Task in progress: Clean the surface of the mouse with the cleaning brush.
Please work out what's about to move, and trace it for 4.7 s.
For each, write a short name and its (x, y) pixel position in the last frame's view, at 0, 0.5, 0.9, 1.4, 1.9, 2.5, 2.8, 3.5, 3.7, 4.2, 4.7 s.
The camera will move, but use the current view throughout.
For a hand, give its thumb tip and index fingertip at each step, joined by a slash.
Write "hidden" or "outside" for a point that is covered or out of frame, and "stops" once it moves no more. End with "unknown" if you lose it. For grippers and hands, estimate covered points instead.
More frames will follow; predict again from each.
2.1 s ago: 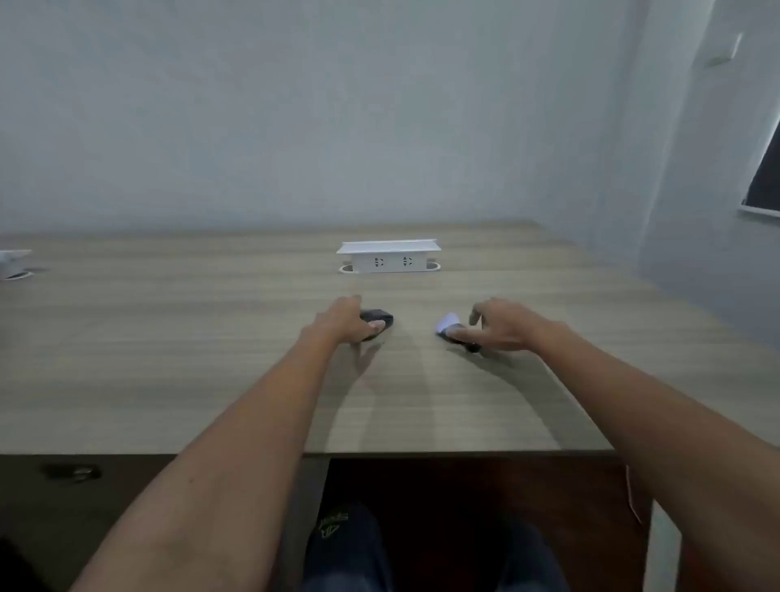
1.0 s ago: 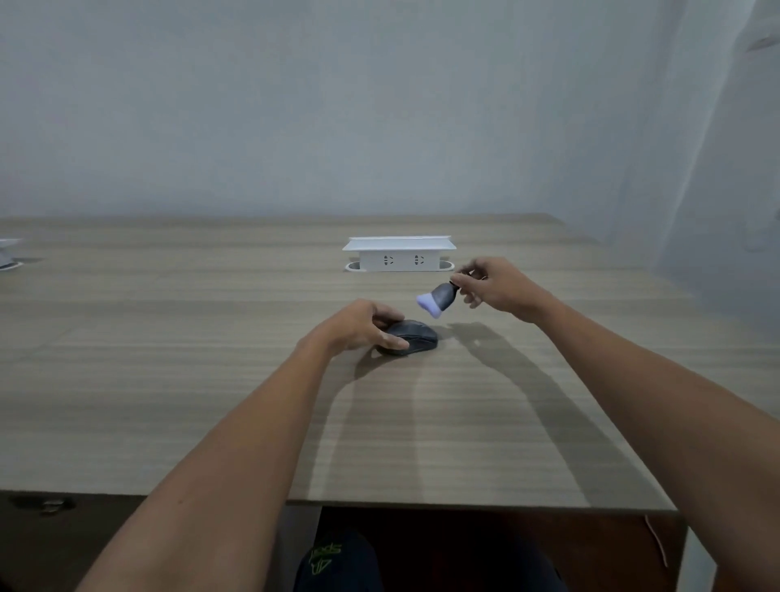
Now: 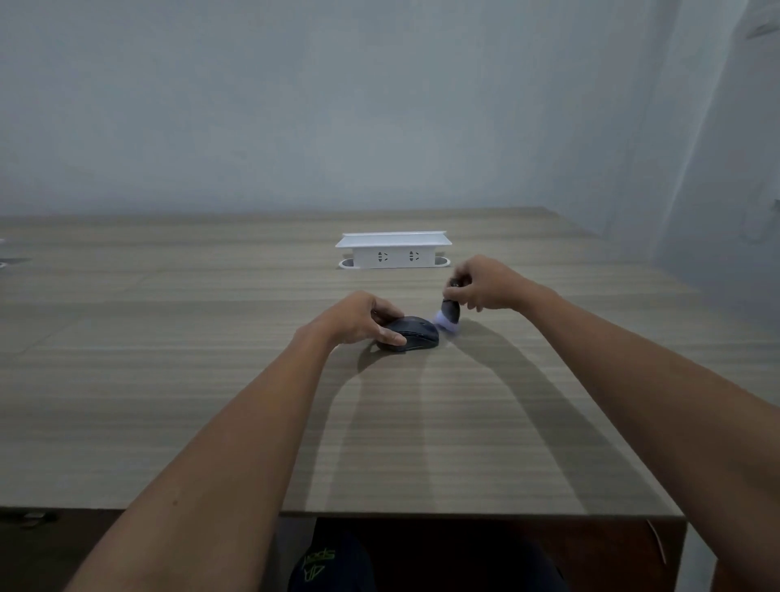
dark cleaning brush with lavender bristles: (451, 306) (433, 304) (454, 309) (436, 309) (440, 305) (435, 308) (441, 313) (449, 310) (456, 313) (427, 305) (429, 297)
right hand: (446, 290)/(451, 296) (435, 286)/(441, 294) (448, 292)/(452, 299) (444, 293)/(448, 299) (448, 292)/(452, 300) (445, 295)/(447, 303) (449, 300)/(451, 306) (450, 297)/(454, 304) (452, 299)/(454, 307) (429, 290)/(433, 298) (433, 284)/(436, 294)

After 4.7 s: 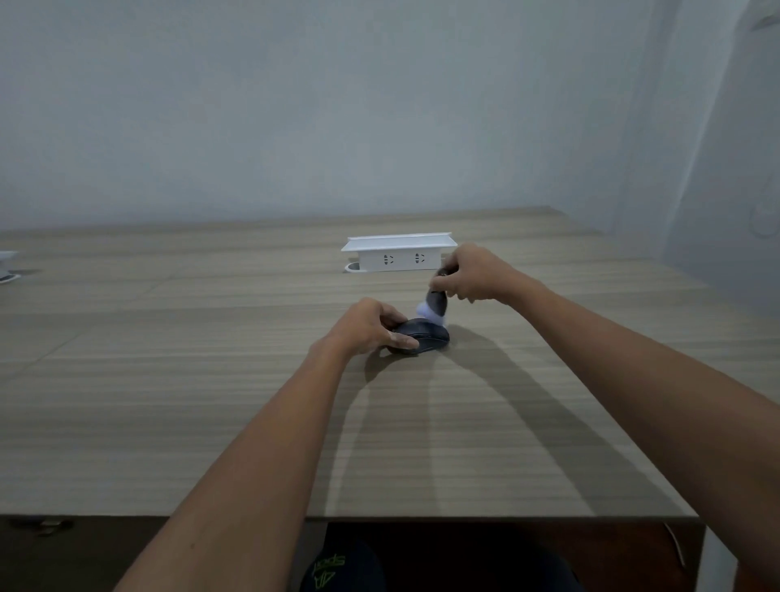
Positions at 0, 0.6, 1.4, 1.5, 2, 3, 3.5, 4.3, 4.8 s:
dark cleaning brush with lavender bristles: (436, 299) (441, 304) (463, 319) (452, 317) (466, 315) (434, 326) (459, 314) (438, 327) (456, 315)
left hand: (415, 346)/(411, 329) (419, 345)/(410, 332) (412, 318)/(416, 320) stops
right hand: (440, 286)/(443, 296) (445, 291)/(447, 299) (468, 305)/(468, 312) (460, 307)/(460, 314) (471, 306)/(473, 312) (439, 313)/(441, 319) (455, 305)/(462, 311) (440, 311)/(444, 320) (452, 303)/(459, 309)

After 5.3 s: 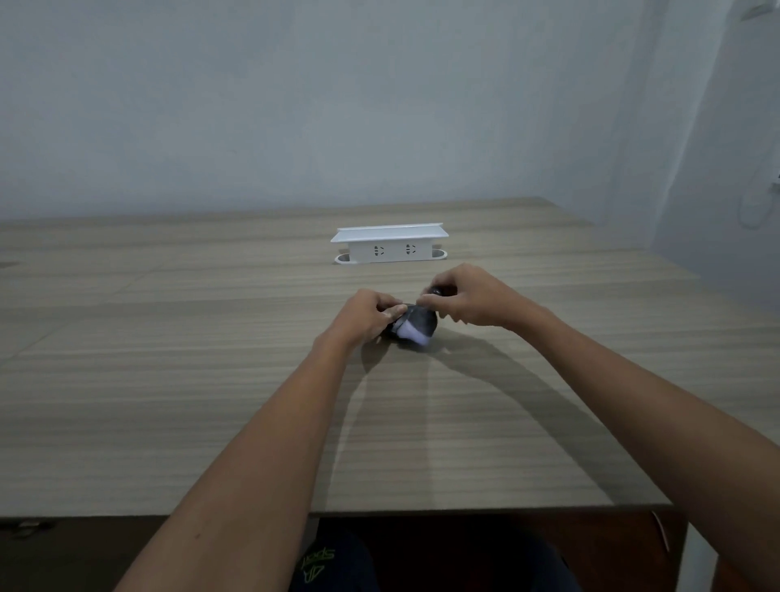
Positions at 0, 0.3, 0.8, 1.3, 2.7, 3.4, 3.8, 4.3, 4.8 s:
black computer mouse: (399, 325) (397, 326) (409, 322) (412, 321) (413, 322) (410, 326) (412, 326) (412, 328) (420, 331)
dark cleaning brush with lavender bristles: (423, 317) (424, 317) (454, 298) (436, 285) (444, 301) (439, 293) (445, 296) (440, 308) (450, 299)
left hand: (401, 309)/(406, 309) (402, 308)/(407, 309) (401, 307)/(407, 306) (416, 328)/(409, 321) (411, 329)/(405, 326) (386, 312)/(380, 294) (388, 340)/(411, 304) (399, 341)/(412, 309) (403, 345)/(403, 315)
right hand: (424, 299)/(430, 310) (426, 297)/(432, 307) (454, 283)/(455, 297) (432, 270)/(445, 282) (447, 286)/(459, 298) (441, 275)/(452, 289) (452, 280)/(460, 292) (444, 289)/(448, 299) (449, 282)/(452, 289)

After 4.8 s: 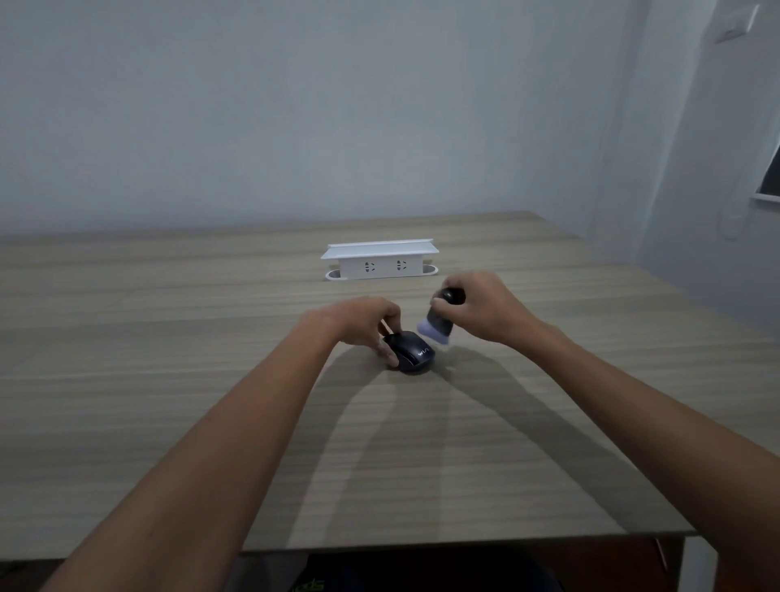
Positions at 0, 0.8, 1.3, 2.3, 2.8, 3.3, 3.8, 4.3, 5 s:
dark cleaning brush with lavender bristles: (440, 319) (435, 326) (459, 324) (459, 329) (445, 342) (431, 345) (448, 331) (429, 344) (433, 344)
left hand: (394, 365)/(394, 334) (403, 367)/(404, 333) (405, 368)/(403, 333) (408, 334)/(413, 324) stops
right hand: (439, 302)/(442, 309) (437, 307)/(437, 313) (460, 306)/(460, 314) (458, 313)/(458, 318) (440, 325)/(442, 329) (425, 326)/(433, 329) (438, 318)/(446, 320) (424, 328)/(430, 331) (427, 327)/(434, 331)

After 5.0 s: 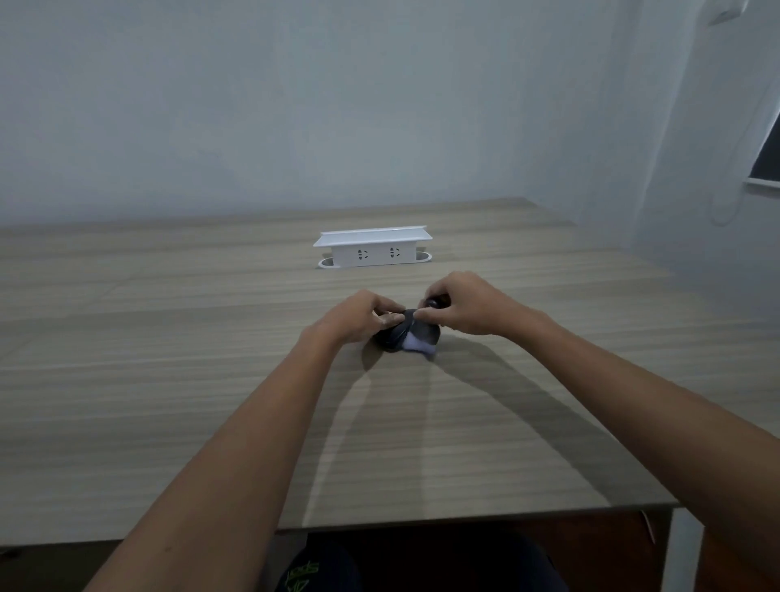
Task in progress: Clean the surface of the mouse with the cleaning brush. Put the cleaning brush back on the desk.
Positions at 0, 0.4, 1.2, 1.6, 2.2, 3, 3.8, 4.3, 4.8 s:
black computer mouse: (395, 334) (400, 330) (406, 327) (406, 332) (396, 334) (387, 330) stops
dark cleaning brush with lavender bristles: (425, 328) (444, 316) (433, 299) (442, 303) (427, 306) (407, 303) (415, 302) (428, 315) (441, 325)
left hand: (399, 318)/(404, 311) (400, 318)/(402, 310) (417, 341)/(400, 296) (395, 342)/(410, 295) (383, 325)/(378, 314) (401, 348)/(388, 329) (392, 346)/(386, 321) (380, 341)/(378, 311) (384, 309)/(364, 307)
right hand: (420, 312)/(426, 316) (437, 300)/(441, 305) (430, 283)/(438, 290) (437, 286)/(452, 297) (421, 287)/(433, 295) (402, 287)/(412, 295) (407, 291)/(412, 294) (423, 304)/(427, 309) (431, 344)/(438, 333)

